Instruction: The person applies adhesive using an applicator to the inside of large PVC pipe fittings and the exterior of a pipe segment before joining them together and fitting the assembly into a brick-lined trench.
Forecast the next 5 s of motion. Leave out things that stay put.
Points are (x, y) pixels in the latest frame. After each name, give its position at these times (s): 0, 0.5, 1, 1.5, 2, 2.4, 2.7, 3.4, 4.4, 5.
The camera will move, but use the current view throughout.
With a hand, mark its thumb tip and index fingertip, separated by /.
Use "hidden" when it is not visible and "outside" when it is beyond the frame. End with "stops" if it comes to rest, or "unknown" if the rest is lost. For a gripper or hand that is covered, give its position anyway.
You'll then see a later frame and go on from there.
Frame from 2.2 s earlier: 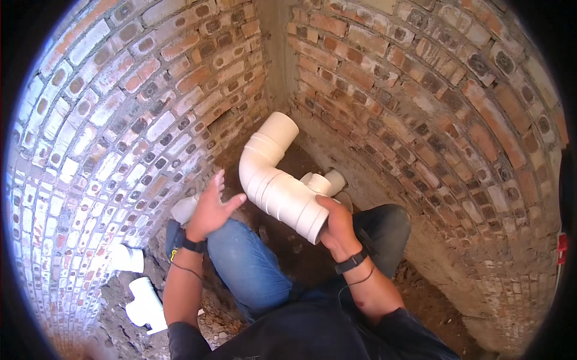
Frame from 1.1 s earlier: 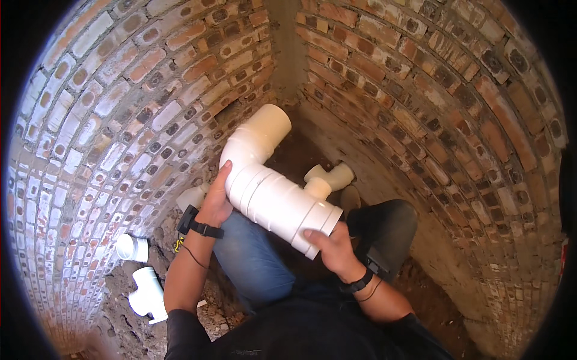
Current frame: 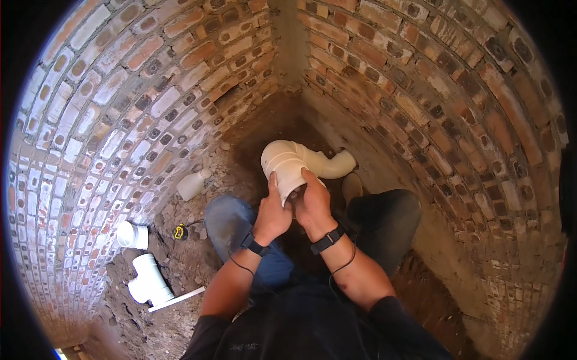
large white PVC pipe assembly with bend and side branch: (288, 167) (296, 179) (292, 181) (291, 179) (263, 157) (251, 149) (260, 158) (268, 174) (268, 184) (281, 199)
left hand: (286, 199)/(270, 170) (268, 163)/(277, 158) (266, 166)/(274, 149) (274, 172)/(273, 160) (236, 152)/(242, 157) (220, 150)/(226, 149) (239, 156)/(243, 154) (248, 188)/(249, 174) (251, 197)/(250, 185) (253, 194)/(260, 194)
right hand: (304, 168)/(296, 166) (350, 166)/(348, 161) (309, 185)/(308, 167) (308, 165)/(307, 161) (344, 180)/(345, 171) (363, 178)/(367, 168) (354, 162)/(357, 151) (318, 170)/(317, 163) (318, 171)/(321, 165) (310, 208)/(314, 206)

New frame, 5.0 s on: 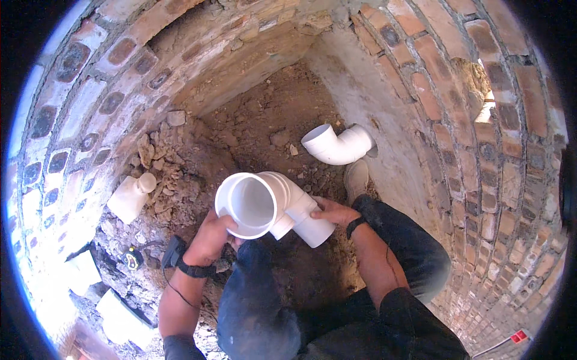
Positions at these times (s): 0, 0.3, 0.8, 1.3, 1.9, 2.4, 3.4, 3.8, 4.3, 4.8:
large white PVC pipe assembly with bend and side branch: (270, 205) (280, 199) (285, 204) (293, 201) (293, 200) (290, 188) (290, 196) (287, 196) (296, 198) (303, 194)
left hand: (234, 220)/(242, 209) (240, 191)/(251, 196) (241, 176)/(250, 184) (252, 172)/(257, 186) (260, 177)/(261, 167) (265, 160)/(260, 153) (265, 169)/(260, 160) (268, 174)/(261, 167) (283, 181)/(268, 174) (288, 178)/(278, 167)
right hand: (309, 213)/(309, 198) (312, 224)/(311, 214) (315, 225)/(315, 226) (322, 222)/(321, 224) (318, 222)/(320, 226) (324, 209)/(315, 215) (323, 217)/(322, 223) (331, 209)/(326, 216) (330, 209)/(327, 222) (333, 206)/(340, 209)

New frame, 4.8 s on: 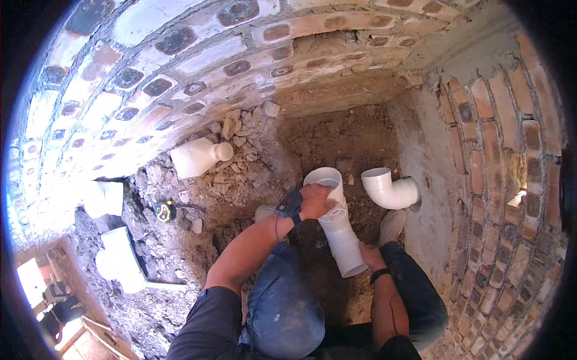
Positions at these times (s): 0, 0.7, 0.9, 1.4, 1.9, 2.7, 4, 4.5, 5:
large white PVC pipe assembly with bend and side branch: (335, 220) (334, 225) (328, 220) (292, 226) (260, 202) (256, 206) (245, 220) (211, 260) (212, 265)
white PVC elbow: (389, 192) (389, 192) (389, 192) (375, 186) (389, 193) (384, 197) (386, 192) (375, 193) (375, 193)
left hand: (332, 201)/(325, 189) (329, 205)/(313, 202) (314, 216)/(298, 215) (238, 243)/(240, 238) (192, 248)/(190, 235) (189, 247)/(190, 240) (184, 267)/(183, 261) (172, 299)/(178, 292) (175, 305)/(179, 299)
right hand: (356, 241)/(360, 245) (379, 237)/(381, 240) (386, 229)/(388, 231) (384, 196)/(387, 182) (378, 209)/(376, 203) (370, 211)/(371, 209) (371, 210)/(374, 194) (353, 189)/(358, 172) (227, 164)/(223, 139)

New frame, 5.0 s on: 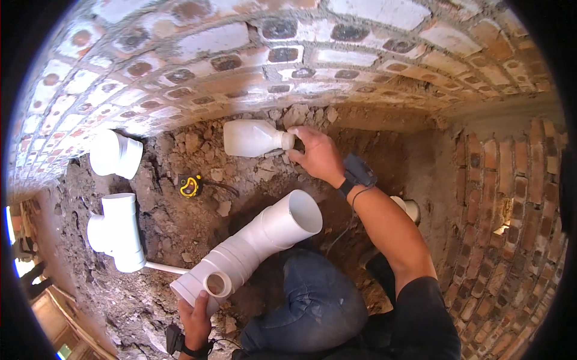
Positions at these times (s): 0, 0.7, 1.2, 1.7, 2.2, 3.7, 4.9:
large white PVC pipe assembly with bend and side branch: (248, 250) (260, 241) (265, 237) (262, 238) (266, 233) (260, 232) (268, 231)
white glue bottle cap with applicator dauber: (288, 140) (295, 138) (308, 136) (321, 140) (414, 210) (403, 207) (401, 204)
left hand: (200, 289)/(199, 283) (211, 280)/(214, 274) (216, 276)/(220, 269) (206, 273)/(200, 267) (205, 265)/(197, 260) (196, 275)/(191, 262) (205, 266)/(195, 260)
right hand: (290, 153)/(292, 129) (293, 141)/(294, 127) (313, 125)/(311, 137) (328, 129)/(324, 140) (417, 208)/(419, 206) (399, 210)/(408, 199) (399, 208)/(405, 197)

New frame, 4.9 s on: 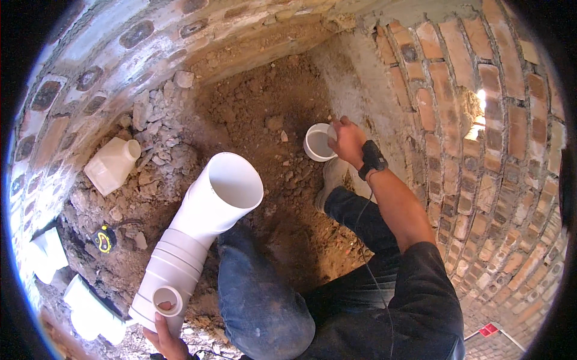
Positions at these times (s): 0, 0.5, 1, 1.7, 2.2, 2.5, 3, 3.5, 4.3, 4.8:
large white PVC pipe assembly with bend and side branch: (191, 238) (190, 239) (188, 237) (185, 239) (180, 247) (177, 247) (177, 246) (178, 245) (192, 233) (193, 233)
white glue bottle cap with applicator dauber: (332, 133) (327, 131) (326, 139) (328, 137) (186, 132) (170, 136) (139, 142) (157, 127) (349, 136) (323, 124)
left hand: (152, 313)/(148, 306) (152, 313)/(149, 307) (161, 319)/(148, 303) (152, 313)/(149, 307) (167, 309)/(165, 298) (166, 308)/(169, 300) (164, 307)/(167, 298) (164, 307)/(167, 297) (155, 306)/(149, 300) (156, 308)/(151, 302)
right hand: (332, 138)/(334, 123) (321, 138)/(329, 131) (333, 155)/(338, 145) (331, 149)/(336, 139) (192, 131)/(186, 118) (169, 124)/(175, 128) (143, 146)/(134, 128) (151, 114)/(159, 125) (349, 138)/(353, 135) (322, 129)/(328, 121)

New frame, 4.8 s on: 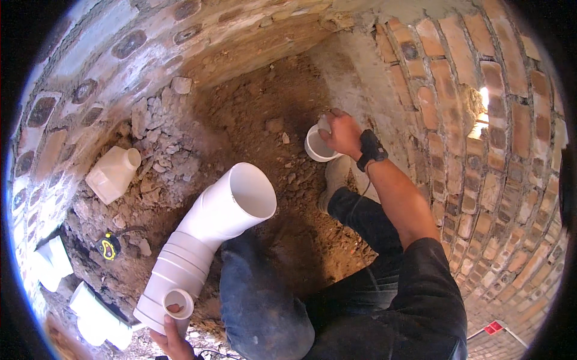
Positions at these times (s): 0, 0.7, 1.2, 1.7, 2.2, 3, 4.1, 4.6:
large white PVC pipe assembly with bend and side branch: (197, 238) (195, 236) (192, 246) (180, 254) (175, 256) (146, 255) (184, 275) (187, 267)
white glue bottle cap with applicator dauber: (324, 125) (334, 129) (332, 121) (155, 142) (156, 142) (308, 149) (369, 253) (401, 172)
left hand: (162, 314)/(157, 308) (163, 313)/(157, 308) (173, 310)/(168, 301) (172, 314)/(167, 303) (163, 316)/(164, 305) (169, 347)/(160, 332) outside/(141, 334) outside/(130, 340)
right hand: (322, 130)/(328, 122) (329, 131)/(339, 125) (333, 118)/(339, 110) (157, 148)/(157, 130) (157, 138)/(158, 133) (319, 161)/(313, 125) (367, 258)/(391, 258) (413, 174)/(415, 148)

